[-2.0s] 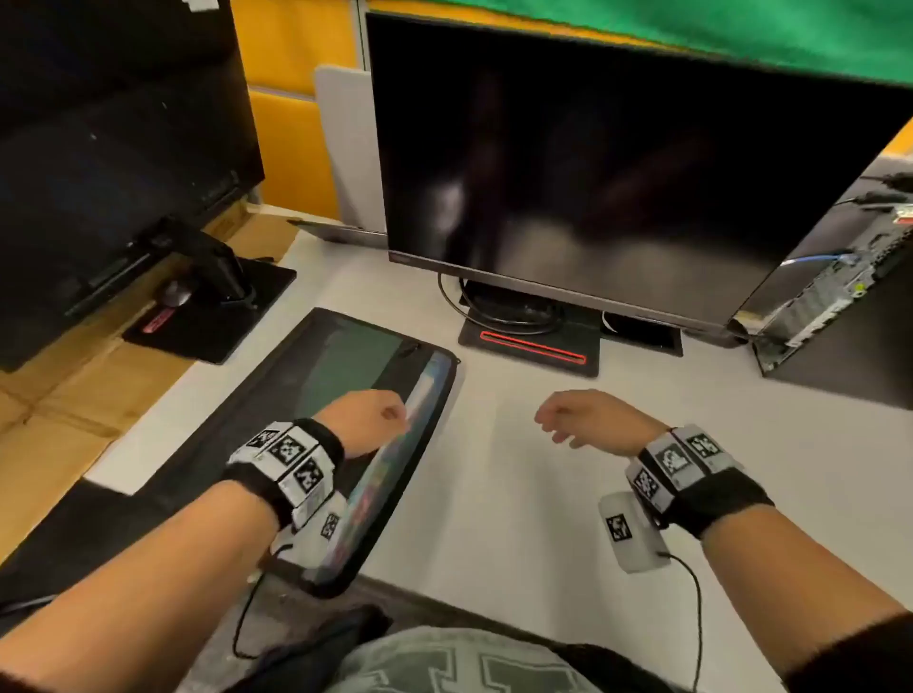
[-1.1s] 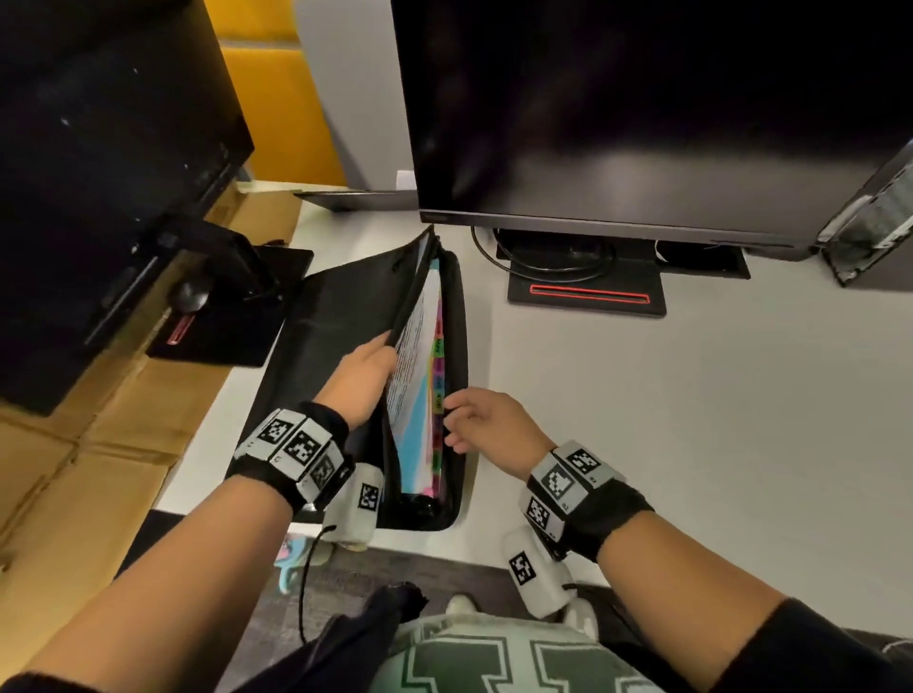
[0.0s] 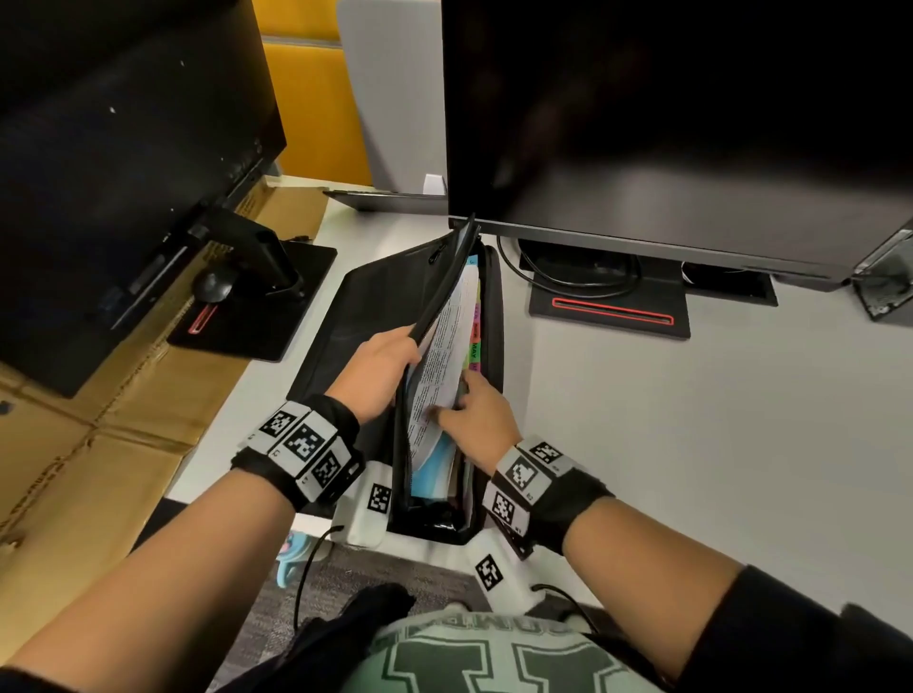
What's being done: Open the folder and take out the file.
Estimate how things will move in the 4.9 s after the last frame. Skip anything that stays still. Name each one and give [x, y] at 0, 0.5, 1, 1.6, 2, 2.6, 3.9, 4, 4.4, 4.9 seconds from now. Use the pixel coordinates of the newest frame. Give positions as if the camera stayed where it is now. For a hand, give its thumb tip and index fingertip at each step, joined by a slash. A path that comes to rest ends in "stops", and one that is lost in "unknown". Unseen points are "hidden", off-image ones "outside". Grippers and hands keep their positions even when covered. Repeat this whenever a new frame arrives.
black accordion folder: [408, 376] [426, 386] [432, 389] [431, 388] [425, 384] [416, 390] [439, 411] [440, 414] [439, 408] [428, 399]
printed sheet marked February: [444, 360] [465, 366] [476, 384] [636, 438] stops
printed sheet marked January: hidden hidden hidden hidden hidden hidden hidden hidden [452, 418] [493, 383]
left hand: [418, 356]/[427, 368] [436, 363]/[440, 378] [463, 348]/[492, 340] [454, 343]/[486, 339] [439, 337]/[471, 328] [426, 328]/[435, 324] [447, 351]/[463, 351] [449, 349]/[464, 351] [446, 350]/[476, 348] [448, 346]/[480, 339]
right hand: [424, 407]/[442, 376] [437, 412]/[463, 376] [482, 416]/[475, 418] [705, 475]/[715, 472] [679, 423]/[692, 398] [455, 408]/[470, 374] [479, 355]/[487, 327] [475, 354]/[489, 322] [457, 367]/[467, 388] [518, 385]/[521, 385]

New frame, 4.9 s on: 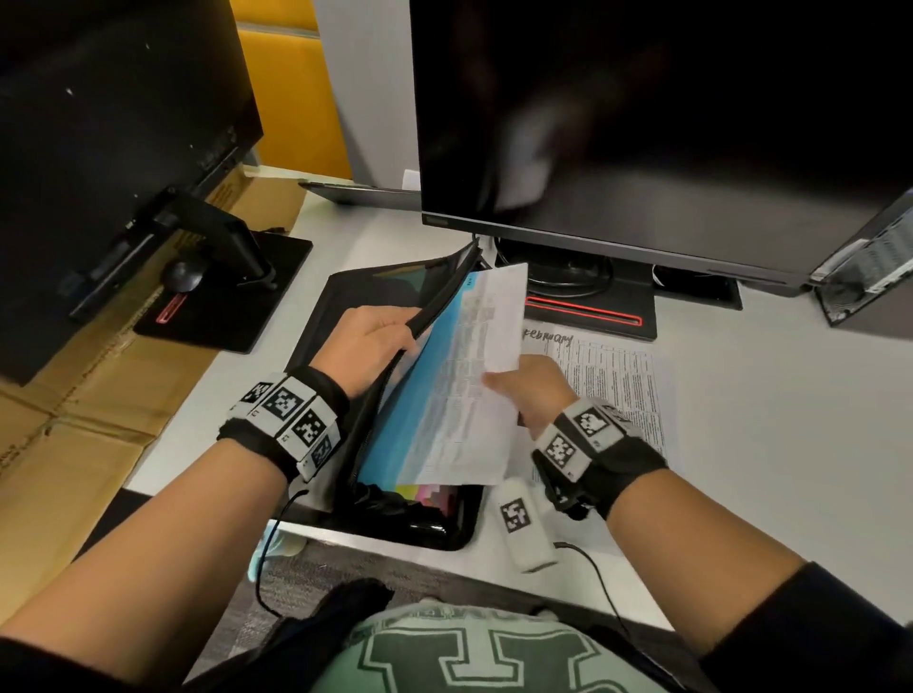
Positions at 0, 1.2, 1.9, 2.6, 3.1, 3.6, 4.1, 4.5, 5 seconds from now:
black accordion folder: [388, 393] [395, 397] [345, 378] [329, 386] [333, 373] [329, 373] [330, 374] [333, 392] [334, 398]
printed sheet marked January: [459, 379] [580, 423] stops
printed sheets marked August: hidden hidden [364, 352] [364, 352] [371, 347] [372, 347] [377, 344] [378, 377] [383, 386]
left hand: [410, 341]/[442, 334] [402, 333]/[435, 317] [334, 334]/[344, 339] [339, 347]/[352, 349] [353, 340]/[364, 343] [350, 344]/[358, 344] [352, 343]/[362, 344] [350, 357]/[358, 361] [351, 359]/[355, 366]
right hand: [481, 381]/[486, 382] [439, 412]/[441, 405] [437, 387]/[409, 349] [372, 359]/[385, 353] [372, 355]/[371, 355] [358, 368]/[369, 354] [367, 388]/[374, 375] [396, 318]/[416, 270] [420, 328]/[423, 288]

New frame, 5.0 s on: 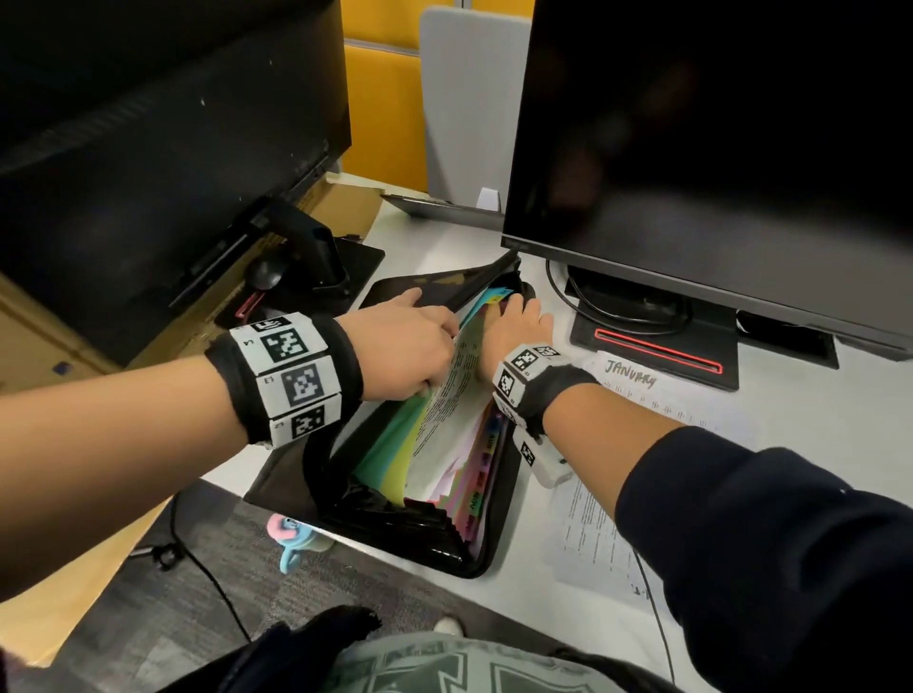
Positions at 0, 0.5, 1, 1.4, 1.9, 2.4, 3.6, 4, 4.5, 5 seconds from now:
black accordion folder: [407, 417] [397, 426] [398, 393] [415, 393] [420, 395] [409, 397] [399, 382] [394, 378] [399, 386] [434, 404]
printed sheets marked August: [448, 407] [442, 431] [517, 378] [667, 477] [655, 480] stops
printed sheets marked April: hidden hidden hidden [455, 412] [455, 412] [455, 412] [455, 412] [441, 374] [455, 377] [474, 410]
left hand: [428, 381]/[429, 387] [419, 397]/[423, 407] [432, 363]/[439, 368] [450, 372]/[445, 375] [451, 372]/[458, 374] [451, 369]/[472, 372] [406, 356]/[414, 358] [409, 353]/[416, 359] [393, 386]/[401, 384] [411, 412]/[420, 414]
right hand: [489, 352]/[496, 311] [478, 359]/[495, 348] [561, 380]/[569, 370] [727, 488]/[743, 484] [699, 425]/[701, 411] [493, 443]/[473, 402] [469, 367]/[470, 375] [437, 389]/[456, 362] [458, 372]/[475, 360] [470, 399]/[475, 405]

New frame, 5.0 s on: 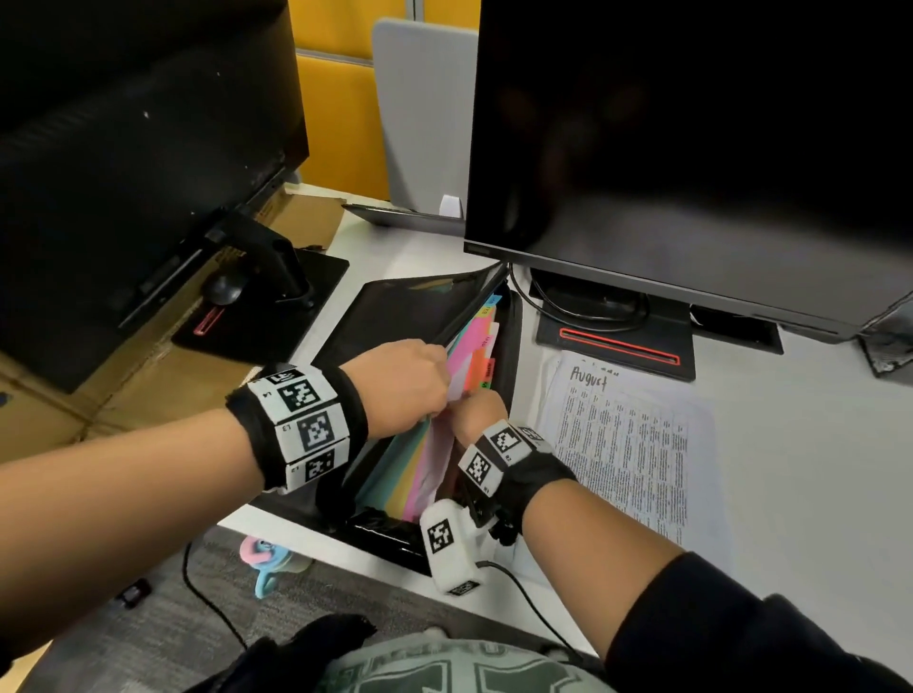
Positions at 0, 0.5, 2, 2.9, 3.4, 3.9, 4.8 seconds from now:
printed sheets marked April: [445, 414] [596, 429] [641, 472] stops
printed sheets marked May: hidden hidden hidden [454, 387] [454, 387] [463, 387] [632, 470]
left hand: [380, 420]/[389, 422] [446, 392]/[452, 400] [458, 411]/[467, 418] [410, 382]/[422, 390] [424, 401]/[431, 405] [438, 403]/[449, 408] [443, 406]/[450, 409]
right hand: [441, 403]/[446, 409] [671, 466]/[661, 445] [502, 424]/[482, 390] [508, 426]/[487, 392] [496, 425]/[466, 405] [465, 421]/[465, 424] [726, 515]/[737, 534]

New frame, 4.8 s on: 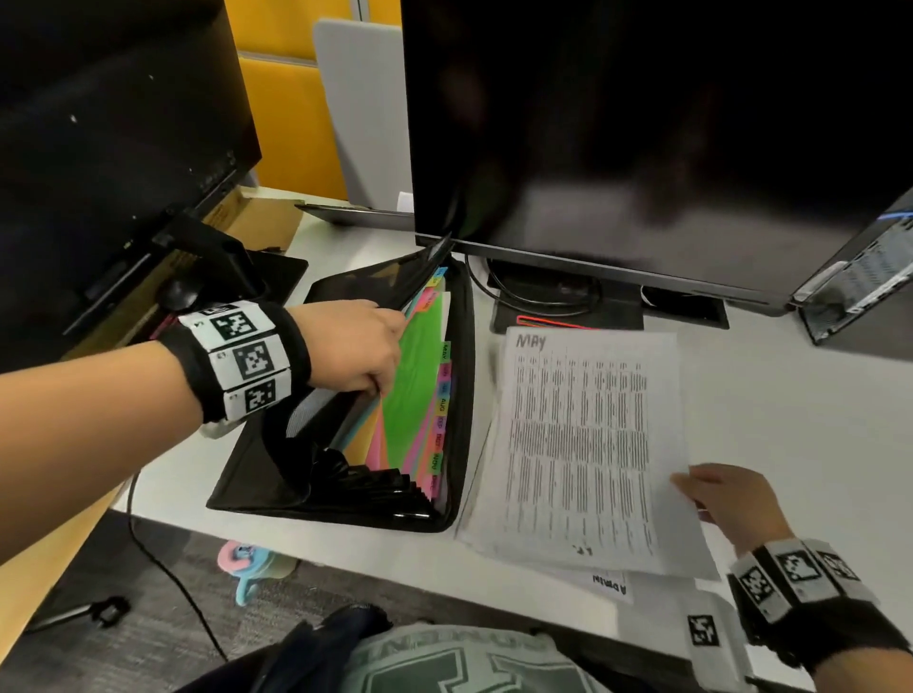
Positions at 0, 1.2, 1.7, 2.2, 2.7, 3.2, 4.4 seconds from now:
black accordion folder: [357, 396] [371, 401] [367, 388] stops
printed sheets marked March: [444, 317] [444, 317] [444, 317] [444, 317] [444, 317] [444, 317] [418, 362]
right hand: [671, 481]/[684, 498] [443, 434]/[425, 423] [411, 430]/[387, 406] [398, 400]/[422, 382] [397, 402]/[410, 394] [409, 392]/[418, 399] [431, 352]/[436, 330]

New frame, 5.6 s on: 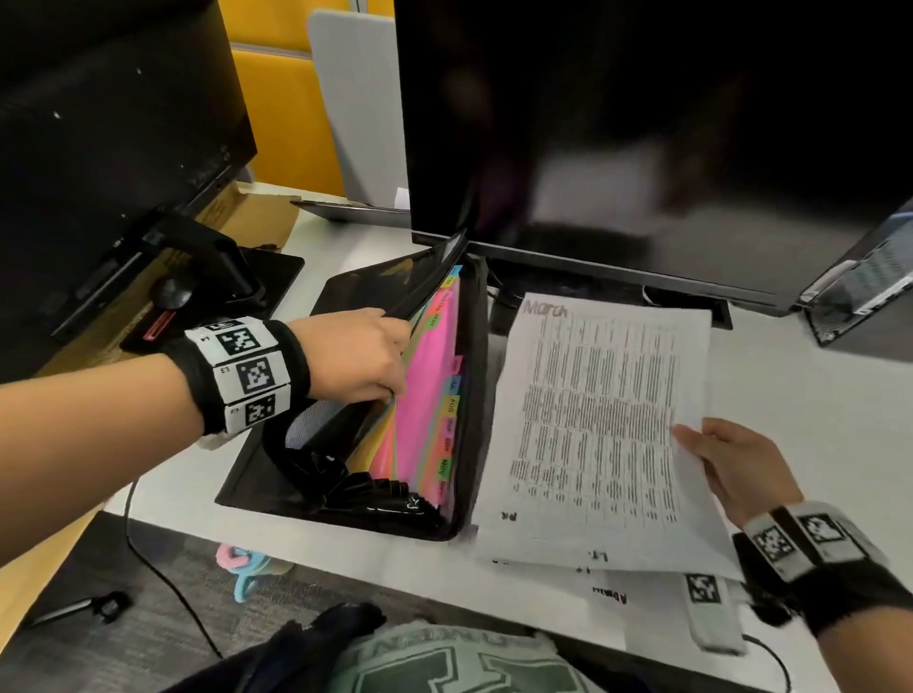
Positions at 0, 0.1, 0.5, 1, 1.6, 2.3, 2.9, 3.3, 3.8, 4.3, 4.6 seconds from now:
black accordion folder: [368, 397] [368, 396] [366, 396] [365, 394] [347, 391] [345, 397] [359, 405] [359, 404] [347, 393] [358, 381] [355, 387]
printed sheets marked March: [599, 429] [598, 450] [580, 449] [580, 449] [580, 449] [580, 449] hidden hidden hidden hidden hidden
printed sheets marked July: hidden hidden hidden [395, 368] [395, 368] [410, 367] [617, 460] [603, 451] stops
left hand: [390, 409]/[392, 406] [388, 407]/[391, 405] [391, 395]/[382, 397] [369, 395]/[380, 389] [356, 386]/[354, 382] [372, 382]/[366, 381] [395, 393]/[383, 392] [392, 397]/[382, 391] [368, 385]/[398, 367] [342, 386]/[412, 412] [340, 388]/[373, 400]
right hand: [674, 436]/[685, 450] [675, 459]/[682, 472] [592, 403]/[590, 392] [379, 426]/[381, 382] [390, 424]/[402, 419] [433, 397]/[439, 401] [694, 505]/[690, 509] [543, 416]/[537, 407] [454, 409]/[432, 374] [464, 382]/[444, 345] [466, 390]/[431, 371]

